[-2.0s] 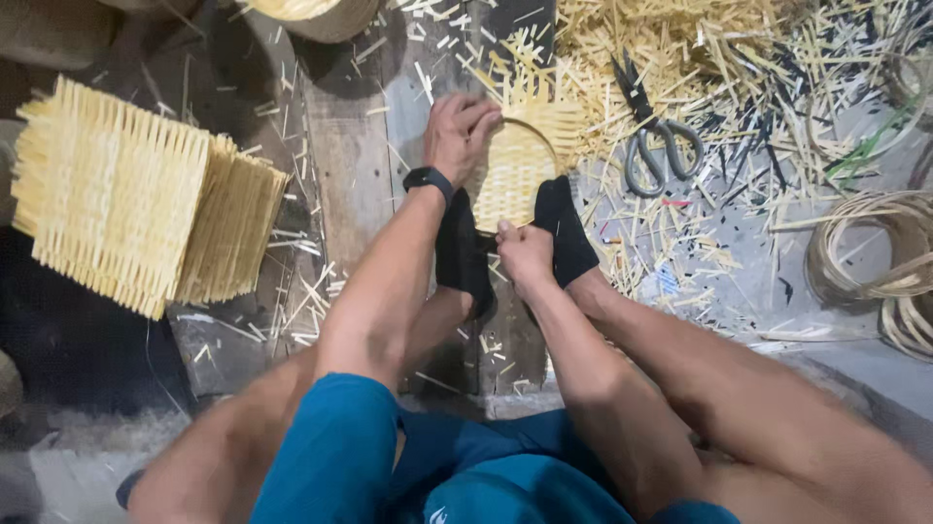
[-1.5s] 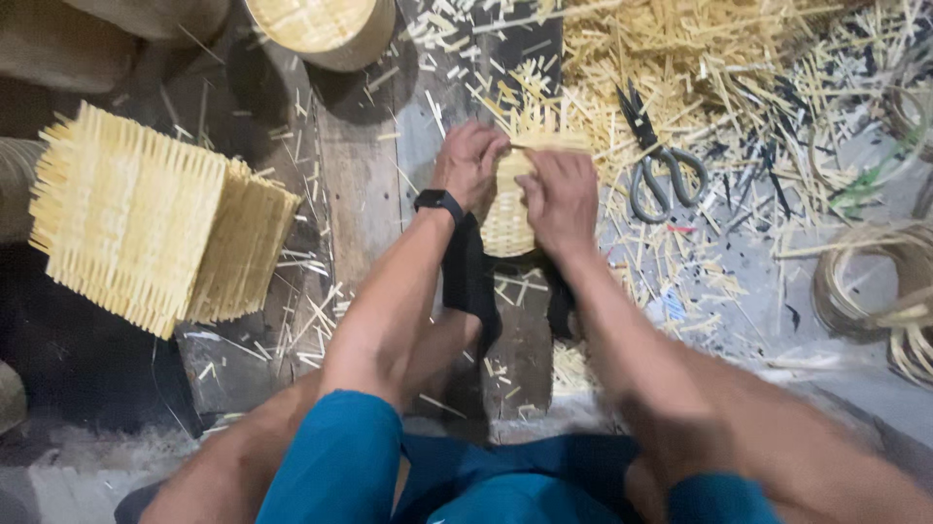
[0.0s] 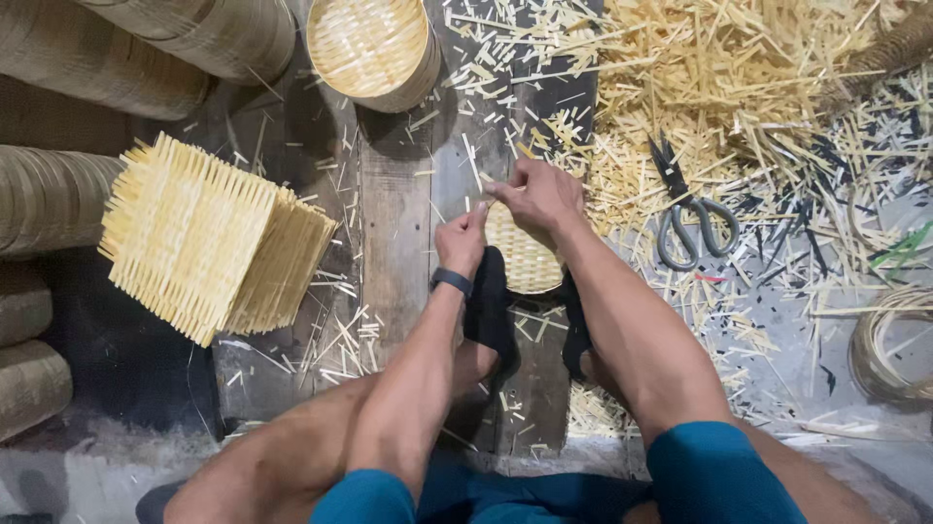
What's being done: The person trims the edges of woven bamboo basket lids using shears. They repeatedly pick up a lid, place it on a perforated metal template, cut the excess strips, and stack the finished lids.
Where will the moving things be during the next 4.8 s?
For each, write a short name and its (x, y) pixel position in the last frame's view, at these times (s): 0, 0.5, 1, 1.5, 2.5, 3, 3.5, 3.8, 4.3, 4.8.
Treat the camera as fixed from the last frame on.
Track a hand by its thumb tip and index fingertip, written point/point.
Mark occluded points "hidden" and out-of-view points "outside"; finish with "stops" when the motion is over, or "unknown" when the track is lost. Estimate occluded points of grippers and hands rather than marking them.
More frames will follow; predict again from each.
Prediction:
round woven bamboo lid: (522, 245) (534, 233) (550, 271) (548, 243) (550, 237) (559, 238) (564, 239) (562, 245) (561, 239) (554, 235)
round perforated metal template: (534, 298) (531, 256) (548, 263) (545, 239) (548, 235) (556, 237) (561, 238) (559, 244) (557, 239) (550, 235)
metal shears: (684, 202) (684, 202) (684, 202) (684, 202) (684, 256) (640, 237) (647, 231) (635, 228) stops
left hand: (483, 208)/(480, 222) (513, 219)/(502, 187) (513, 311)/(523, 303) (449, 250)/(451, 238) (569, 269)/(538, 208) (563, 276)/(549, 214) (543, 276)/(566, 217) (546, 274)/(571, 219) (563, 282)/(554, 208) (576, 265)/(517, 207)
right hand: (489, 187)/(519, 194) (748, 168)/(768, 164) (591, 301)/(613, 248) (532, 274)/(540, 219) (667, 285)/(687, 279) (644, 257)/(676, 253) (660, 246)/(683, 236) (656, 244)/(674, 237) (655, 241)/(680, 235) (650, 238)/(682, 227)

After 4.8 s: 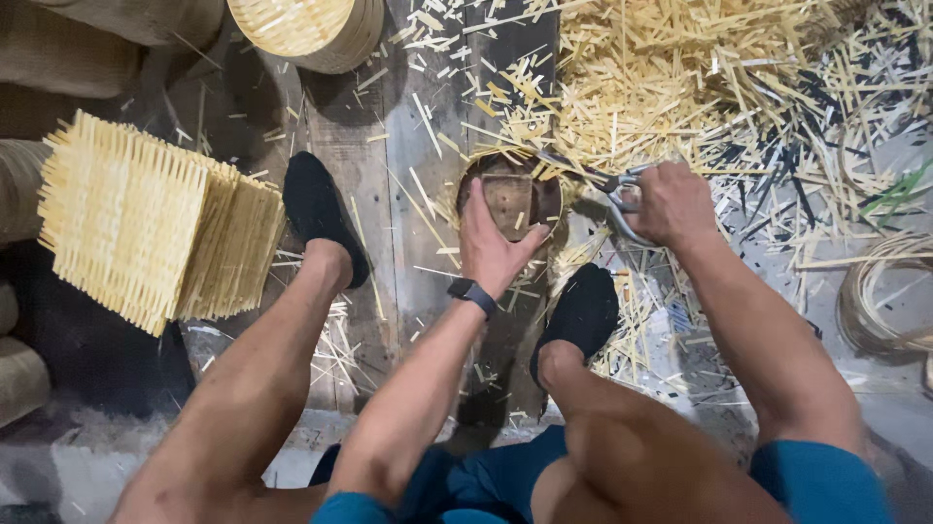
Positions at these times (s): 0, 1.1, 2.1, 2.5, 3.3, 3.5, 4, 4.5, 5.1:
round woven bamboo lid: (510, 199) (516, 204) (514, 202) (518, 209) (532, 222) (533, 219) (533, 227) (529, 218) (531, 214)
round perforated metal template: (510, 199) (516, 204) (514, 202) (517, 209) (531, 224) (533, 222) (533, 227) (529, 218) (546, 217)
metal shears: (606, 183) (592, 179) (622, 169) (593, 180) (673, 173) stops
left hand: (536, 230)/(470, 172) (513, 242)/(519, 165) (525, 248)/(527, 165) (500, 248)/(560, 191) (510, 180)/(502, 171) (510, 178)/(503, 169) (492, 241)/(488, 245) (499, 252)/(503, 262) (503, 224)/(495, 217)
right hand: (617, 199)/(650, 186) (620, 197)/(643, 184) (633, 193)/(660, 191) (622, 197)/(647, 191) (575, 191)/(582, 194) (577, 190)/(584, 192) (577, 241)/(580, 247) (569, 243)/(575, 251) (526, 245)/(570, 185)

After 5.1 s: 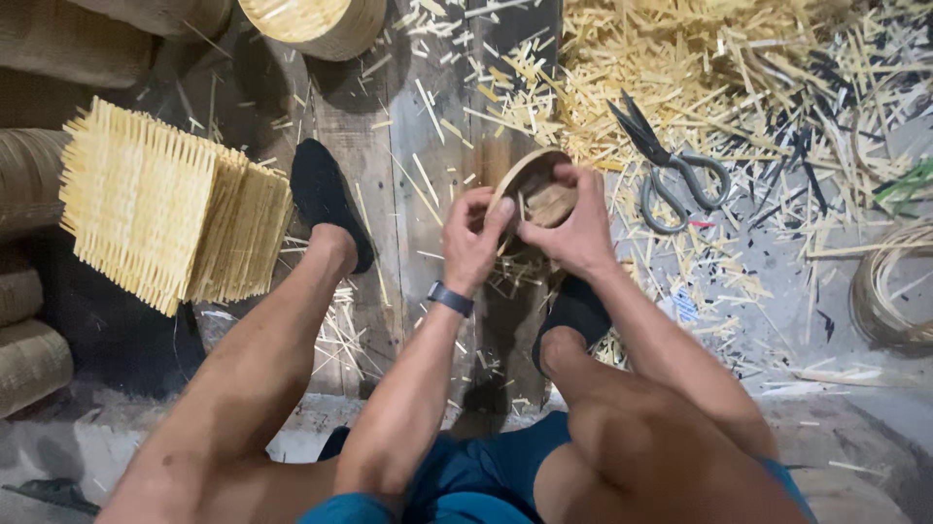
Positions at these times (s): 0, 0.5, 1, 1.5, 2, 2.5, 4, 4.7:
round woven bamboo lid: (528, 198) (489, 203) (505, 154) outside stops
round perforated metal template: (542, 201) (640, 187) (661, 210) (658, 211) (657, 210) (507, 185) (501, 190) (501, 190)
woven bamboo mat: (140, 204) (140, 204) (140, 204) (140, 204) (140, 204) (140, 204) (134, 195) (130, 155)
left hand: (500, 207)/(493, 202) (443, 166)/(444, 184) (490, 210)/(501, 191) (335, 36)/(342, 10) (335, 40)/(338, 8) (465, 170)/(455, 159) (253, 164)/(158, 104) (179, 187)/(175, 179)
right hand: (523, 228)/(566, 169) (637, 192)/(665, 171) (635, 211)/(670, 188) (634, 211)/(666, 189) (637, 209)/(666, 187) (538, 182)/(538, 194) (562, 244)/(566, 237) (564, 237)/(566, 230)

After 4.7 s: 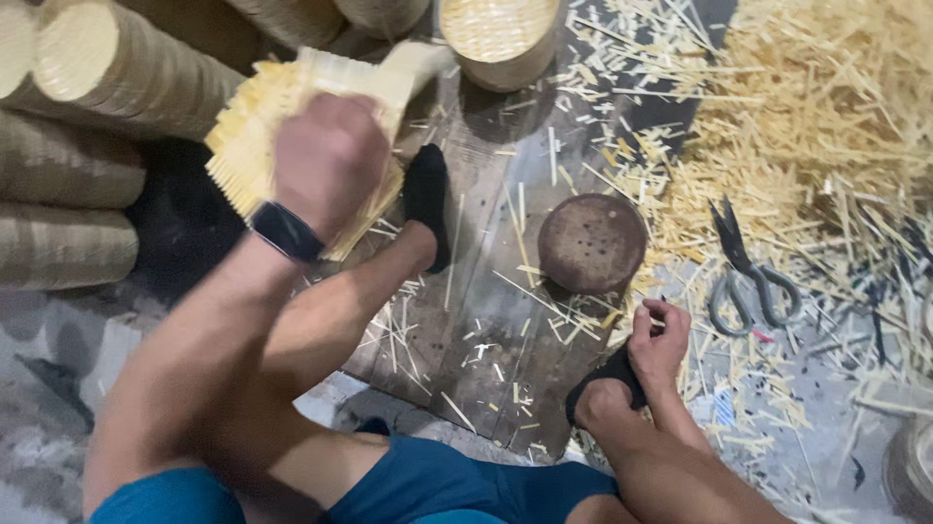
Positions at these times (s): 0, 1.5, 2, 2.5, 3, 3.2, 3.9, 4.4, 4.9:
woven bamboo mat: (357, 102) (590, 253) (606, 260) stops
woven bamboo mat: (299, 124) (357, 137) stops
large bundle of bamboo rings: (913, 473) (913, 473) outside (880, 461) (788, 438) stops
small coil of bamboo rings: hidden hidden hidden outside outside outside outside (892, 360) (892, 360)
single bamboo rim hoop: hidden hidden hidden hidden hidden hidden hidden outside (749, 353)
left hand: (371, 141)/(372, 134) (535, 230)/(525, 212) (509, 215)/(496, 201) (501, 218)/(492, 206) (511, 222)/(502, 211) (508, 223)/(499, 212) (490, 223)/(479, 210) (578, 208)/(573, 188) (750, 284)/(753, 296)
right hand: (644, 308)/(647, 302) (854, 384)/(882, 391) outside (883, 441)/(871, 454) outside/(931, 483) outside outside outside (843, 350)/(851, 321)

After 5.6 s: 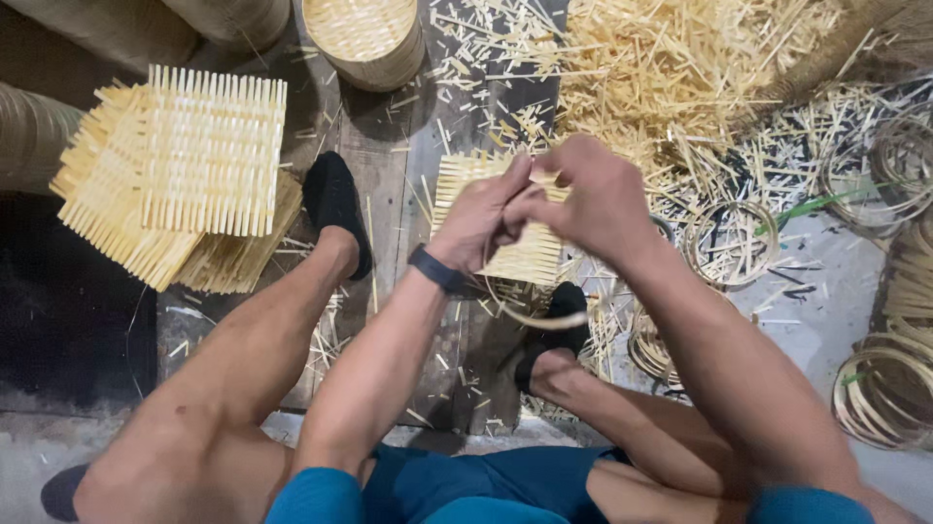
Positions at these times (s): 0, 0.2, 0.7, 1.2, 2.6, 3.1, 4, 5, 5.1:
single bamboo rim hoop: (536, 265) (529, 152) (516, 226) (505, 201) (503, 221) (502, 225) (514, 228) (510, 219) (509, 218)
left hand: (510, 157)/(529, 199) (436, 135)/(457, 157) (485, 145)/(473, 173) (448, 133)/(440, 157) (456, 210)/(450, 201) (450, 213)/(445, 204) (512, 176)/(514, 168) (511, 163)/(504, 168) (512, 160)/(502, 160)
right hand: (533, 189)/(548, 171) (619, 134)/(591, 155) (571, 162)/(579, 203) (581, 160)/(582, 205) (552, 219)/(559, 215) (548, 223)/(555, 219) (493, 265)/(491, 285) (534, 162)/(537, 176) (535, 157)/(536, 173)

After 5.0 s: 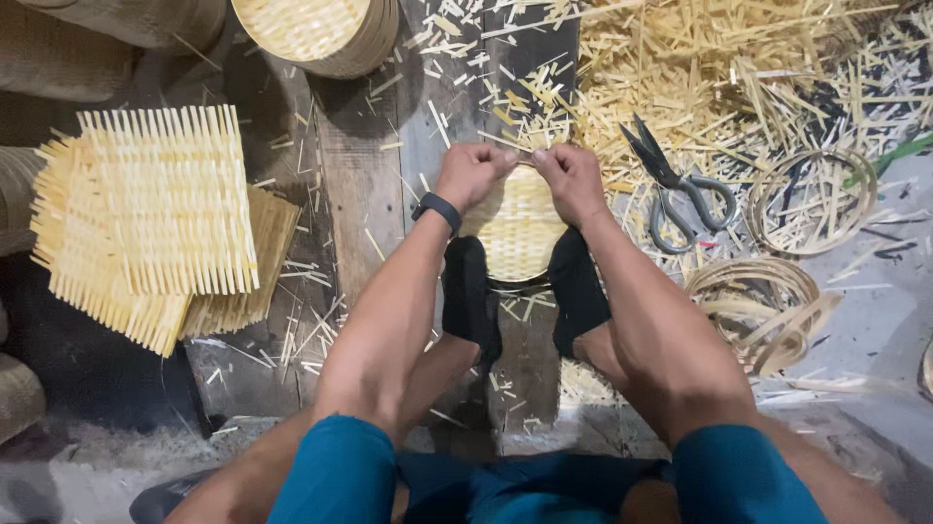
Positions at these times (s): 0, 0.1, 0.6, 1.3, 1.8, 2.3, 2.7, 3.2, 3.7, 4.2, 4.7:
round perforated metal template: (518, 285) (518, 285) (518, 285) (534, 212) (495, 235) (519, 215) (507, 212) (511, 218) (517, 225) (517, 225) (519, 216)
metal shears: (675, 182) (675, 182) (675, 182) (675, 182) (660, 202) (661, 245) (626, 240) (609, 237) (594, 213) (586, 202) (603, 201)
woven bamboo mat: (518, 221) (516, 219) (507, 231) (540, 198) (498, 234) (519, 215) (510, 212) (512, 219) (518, 225) (517, 225) (520, 216)
left hand: (511, 156)/(504, 161) (511, 154)/(501, 153) (462, 194)/(460, 198) (513, 231)/(506, 196) (474, 268)/(472, 242) (519, 253)/(502, 202) (524, 251)/(493, 185) (532, 258)/(517, 189) (535, 260)/(524, 192) (519, 272)/(538, 203) (521, 258)/(511, 189)
right hand: (536, 154)/(542, 169) (536, 150)/(540, 165) (469, 178)/(503, 182) (770, 226)/(782, 214) (662, 249)/(688, 226) (637, 266)/(659, 273) (588, 250)/(589, 275) (603, 256)/(642, 236) (604, 232)/(633, 217) (606, 223)/(633, 208) (625, 220)/(643, 212)

